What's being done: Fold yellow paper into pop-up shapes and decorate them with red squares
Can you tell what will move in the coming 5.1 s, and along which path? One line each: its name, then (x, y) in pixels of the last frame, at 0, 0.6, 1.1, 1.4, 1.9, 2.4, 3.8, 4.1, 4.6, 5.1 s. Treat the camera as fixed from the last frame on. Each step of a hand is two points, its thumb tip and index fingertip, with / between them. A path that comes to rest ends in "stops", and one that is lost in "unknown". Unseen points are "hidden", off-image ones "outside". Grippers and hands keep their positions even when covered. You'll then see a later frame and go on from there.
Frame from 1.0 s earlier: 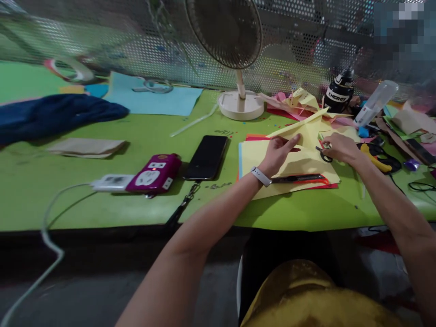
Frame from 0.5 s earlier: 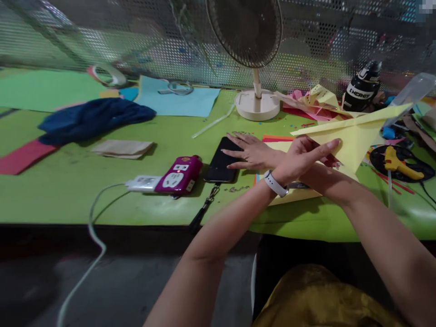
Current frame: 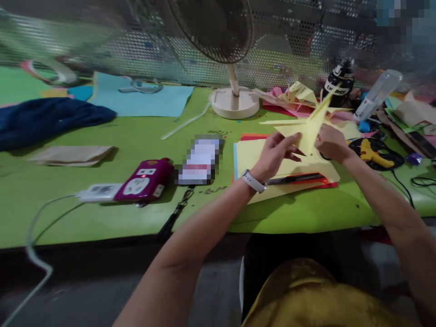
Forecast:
folded yellow paper: (310, 129) (299, 137) (295, 135) (289, 127) (276, 121) (280, 119) (284, 121) stops
black-handled scissors: hidden (317, 148) (321, 138) (343, 118) (312, 151) (307, 154) (306, 151) stops
left hand: (302, 133)/(291, 141) (296, 147)/(289, 151) (295, 144)/(291, 152) (292, 140)/(290, 149) (283, 127)/(278, 135) (288, 128)/(283, 137) (290, 132)/(289, 139) stops
right hand: (317, 138)/(320, 141) (323, 156)/(326, 151) (324, 150)/(328, 148) (331, 120)/(332, 131) (304, 160)/(315, 159) (299, 161)/(311, 163) stops

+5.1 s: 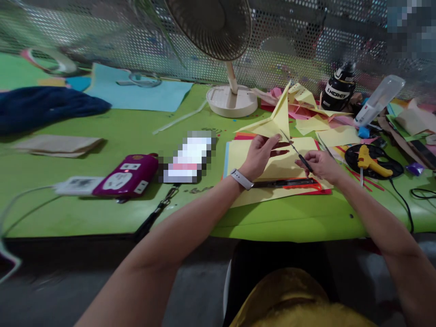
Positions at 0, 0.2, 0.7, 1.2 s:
folded yellow paper: (277, 122) (282, 125) stops
left hand: (284, 134)/(282, 140) (287, 137)/(284, 144) (288, 137)/(283, 146) (290, 139)/(288, 147)

